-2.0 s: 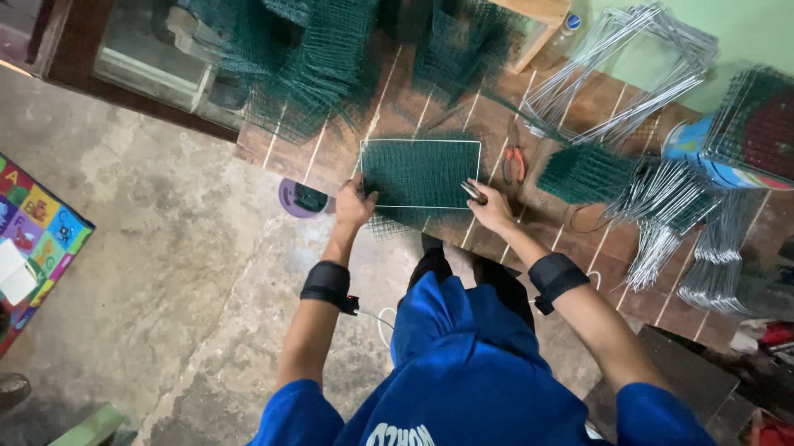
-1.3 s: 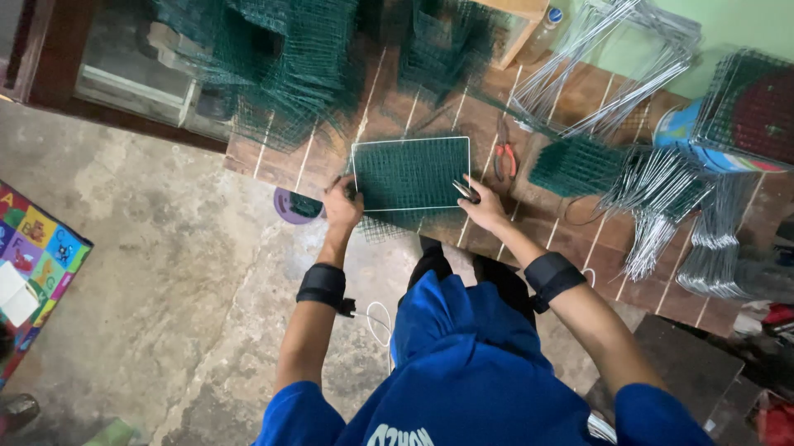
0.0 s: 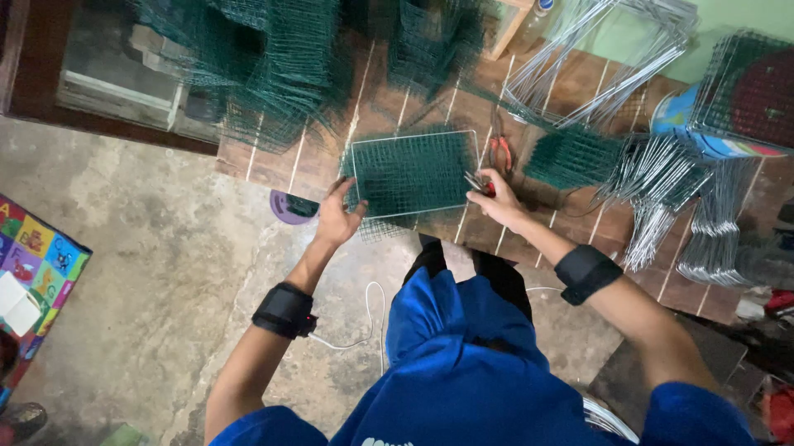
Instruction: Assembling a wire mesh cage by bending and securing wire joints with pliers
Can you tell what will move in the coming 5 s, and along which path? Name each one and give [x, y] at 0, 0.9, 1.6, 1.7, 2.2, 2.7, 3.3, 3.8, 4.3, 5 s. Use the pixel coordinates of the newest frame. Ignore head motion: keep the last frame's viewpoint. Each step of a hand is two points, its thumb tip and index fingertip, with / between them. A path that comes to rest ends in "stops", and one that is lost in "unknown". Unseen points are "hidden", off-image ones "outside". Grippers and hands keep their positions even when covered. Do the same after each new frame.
rectangular silver wire frame: [416, 173] [476, 207] [544, 208] [559, 209] [619, 219] [660, 231] [684, 229] [639, 203] [599, 181] [602, 170]
green wire mesh sheet: [416, 172] [476, 207] [544, 208] [559, 210] [619, 219] [660, 231] [684, 229] [639, 203] [599, 181] [601, 170]
red-handled pliers: [481, 186] [550, 241] [630, 254] [644, 252] [713, 265] [745, 284] [759, 284] [724, 257] [686, 242] [681, 241]
left hand: [364, 202]/[353, 177] [396, 218]/[400, 196] [450, 216]/[456, 188] [464, 222]/[471, 192] [519, 239]/[518, 197] [554, 241]/[556, 203] [581, 243]/[584, 206] [533, 219]/[531, 181] [491, 192]/[494, 166] [506, 212]/[492, 143]
right hand: [468, 196]/[477, 176] [531, 247]/[548, 224] [612, 247]/[624, 222] [628, 246]/[638, 223] [697, 256]/[704, 230] [735, 274]/[747, 246] [755, 273]/[766, 243] [718, 247]/[727, 217] [674, 231]/[690, 203] [674, 231]/[691, 198]

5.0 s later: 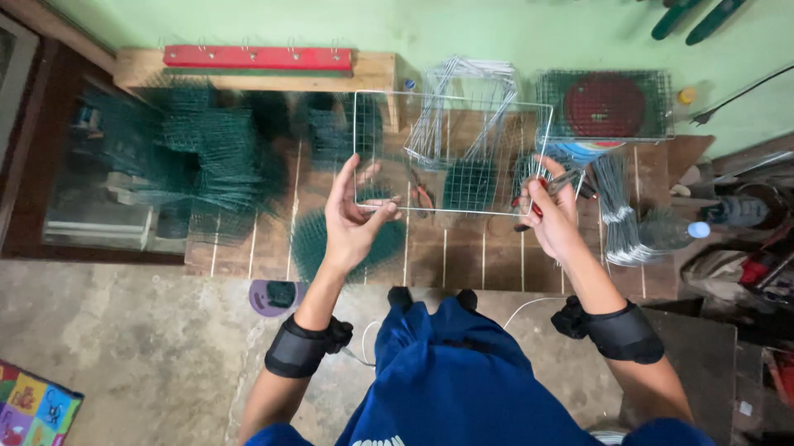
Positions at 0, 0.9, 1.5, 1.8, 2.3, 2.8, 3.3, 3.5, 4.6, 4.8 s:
rectangular silver wire frame: [450, 154] [446, 140] [438, 135] [436, 130] [428, 120] [414, 116] [422, 104] [425, 103] [436, 97] [439, 94]
green wire mesh sheet: [450, 154] [446, 140] [438, 135] [437, 126] [428, 115] [414, 111] [422, 98] [426, 98] [436, 90] [440, 88]
red-handled pliers: [546, 192] [542, 181] [542, 176] [541, 171] [532, 162] [524, 170] [516, 186] [516, 189] stops
left hand: [387, 206]/[354, 156] [386, 196]/[331, 142] [405, 195]/[402, 167] [407, 190]/[400, 159] [408, 179]/[398, 154] [402, 179]/[393, 153] [406, 169]/[398, 143] [408, 168]/[399, 142] [416, 166]/[412, 142] [420, 166]/[417, 141]
right hand: [534, 185]/[538, 157] [534, 171]/[538, 145] [527, 170]/[534, 142] [525, 166]/[534, 135] [516, 158]/[528, 122] [496, 173]/[516, 132] [483, 185]/[493, 161] [481, 184]/[493, 169] [485, 174]/[500, 165] [484, 173]/[499, 164]

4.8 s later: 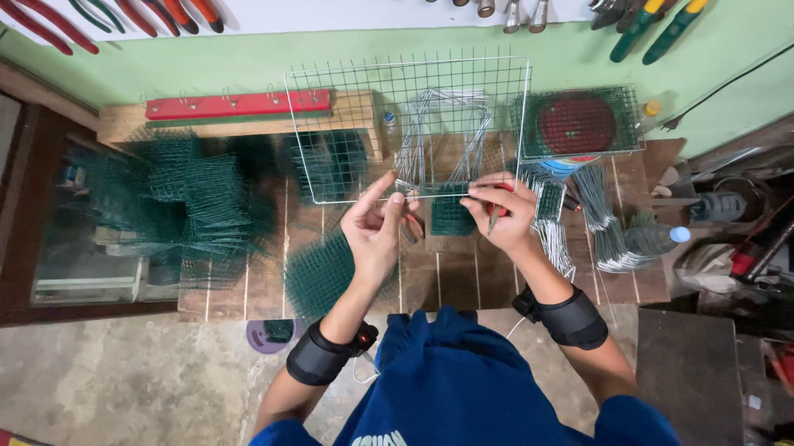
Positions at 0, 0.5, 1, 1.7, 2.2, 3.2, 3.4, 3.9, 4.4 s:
rectangular silver wire frame: [411, 131] [410, 125] [413, 129] [411, 135] [409, 137] [421, 139] [423, 139] [435, 154] [418, 146]
green wire mesh sheet: [411, 125] [411, 121] [415, 124] [411, 129] [409, 129] [421, 132] [423, 131] [436, 145] [420, 125]
red-handled pliers: [498, 211] [502, 212] [502, 213] [493, 214] [490, 215] [508, 205] [508, 201] [514, 205] [496, 198]
left hand: [398, 198]/[394, 175] [411, 200]/[407, 174] [426, 195]/[418, 166] [424, 195]/[416, 170] [428, 195]/[417, 169] [439, 196]/[431, 172] [438, 197]/[430, 173] [448, 203]/[443, 184] [433, 190]/[419, 165]
right hand: [461, 199]/[473, 190] [480, 193]/[472, 184] [479, 194]/[473, 189] [462, 201]/[473, 191] [464, 199]/[467, 193] [479, 190]/[493, 192] [480, 192]/[492, 181] [485, 196]/[505, 191] [473, 191]/[486, 176]

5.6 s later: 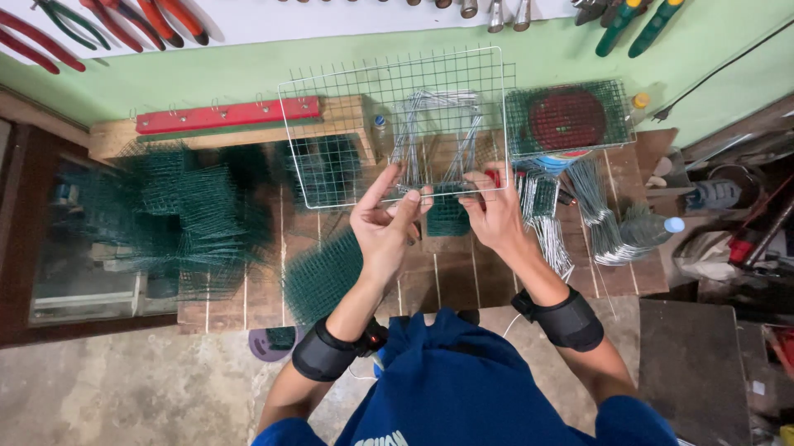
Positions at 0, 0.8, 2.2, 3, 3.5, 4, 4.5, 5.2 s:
rectangular silver wire frame: [398, 131] [383, 134] [383, 129] [433, 122] [430, 119] [429, 113] [450, 123] [445, 133]
green wire mesh sheet: [402, 131] [387, 134] [386, 125] [433, 119] [430, 116] [429, 110] [450, 117] [444, 124]
red-handled pliers: [491, 182] [472, 187] [495, 196] [528, 189] [529, 177] [492, 203] [478, 215] [472, 216]
left hand: [414, 198]/[396, 166] [407, 197]/[390, 168] [408, 192]/[388, 163] [389, 191]/[380, 164] [403, 193]/[393, 165] [405, 190]/[389, 160] [425, 199]/[408, 168] [418, 205]/[405, 183]
right hand: [460, 197]/[470, 174] [443, 189]/[452, 173] [487, 203]/[490, 178] [521, 164]/[517, 147] [514, 166]/[515, 144] [460, 212]/[476, 178] [448, 200]/[451, 195] [442, 200]/[451, 202]

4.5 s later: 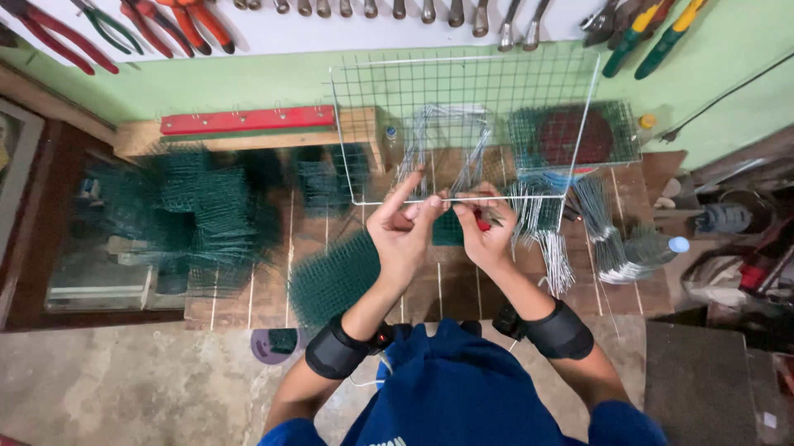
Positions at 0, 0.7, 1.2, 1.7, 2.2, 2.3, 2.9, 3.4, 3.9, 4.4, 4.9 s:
rectangular silver wire frame: [463, 130] [457, 140] [477, 166] [437, 137] [451, 148] [446, 145] [441, 219] [443, 249] [443, 162] [448, 152] [458, 156]
green wire mesh sheet: [463, 124] [457, 131] [477, 158] [439, 129] [451, 142] [446, 138] [441, 182] [447, 142] [447, 155] [448, 151] [458, 154]
red-handled pliers: [486, 222] [480, 222] [471, 215] [446, 230] [450, 232] [448, 232] [453, 228] [457, 241] [536, 214] [497, 211] [488, 202]
left hand: [434, 203]/[419, 172] [427, 209]/[416, 186] [436, 207]/[430, 191] [424, 199]/[408, 177] [426, 204]/[416, 188] [425, 204]/[414, 187] [427, 202]/[424, 187] [428, 198]/[412, 169] [423, 201]/[409, 173] [420, 203]/[404, 174] [423, 209]/[410, 179]
right hand: [457, 206]/[460, 201] [452, 205]/[460, 208] [461, 198]/[456, 206] [451, 214]/[438, 231] [453, 209]/[443, 230] [453, 209]/[441, 229] [456, 206]/[449, 234] [459, 248]/[471, 250] [534, 196]/[516, 211] [456, 224]/[462, 204] [454, 218]/[462, 198]

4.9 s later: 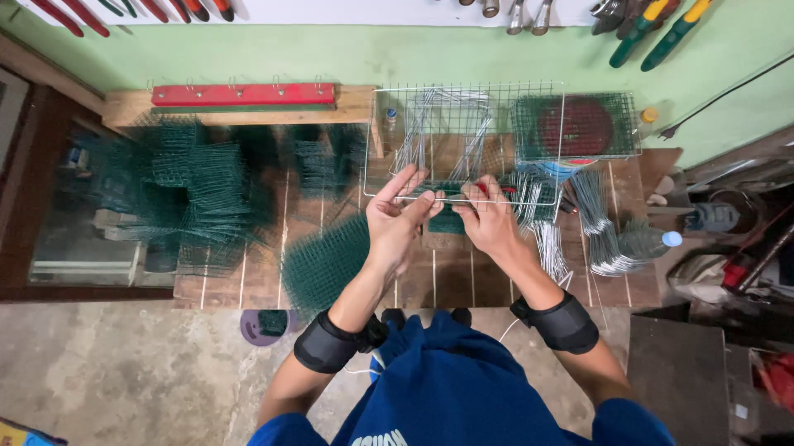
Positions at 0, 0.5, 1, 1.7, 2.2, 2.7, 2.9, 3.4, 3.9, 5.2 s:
rectangular silver wire frame: [464, 144] [472, 137] [477, 134] [467, 130] [450, 120] [477, 117] [488, 117] [496, 119] [497, 108] [544, 134]
green wire mesh sheet: [464, 141] [469, 135] [472, 131] [465, 124] [451, 116] [477, 115] [488, 114] [493, 113] [495, 102] [541, 124]
red-handled pliers: [491, 192] [494, 188] [499, 188] [500, 202] [500, 213] [539, 200] [547, 196] [558, 195] [495, 217] [486, 208]
left hand: [428, 197]/[414, 166] [435, 197]/[419, 164] [441, 198]/[424, 164] [442, 200]/[419, 167] [429, 188]/[404, 158] [419, 192]/[401, 157] [415, 194]/[412, 162] [428, 200]/[428, 170] [436, 197]/[430, 164] [450, 201]/[455, 182]
right hand: [457, 207]/[465, 187] [461, 204]/[470, 183] [464, 202]/[474, 185] [462, 201]/[468, 197] [476, 213]/[492, 202] [540, 177]/[534, 169] [548, 174]/[541, 166] [558, 172]/[552, 159] [467, 205]/[469, 194] [468, 199]/[469, 196]

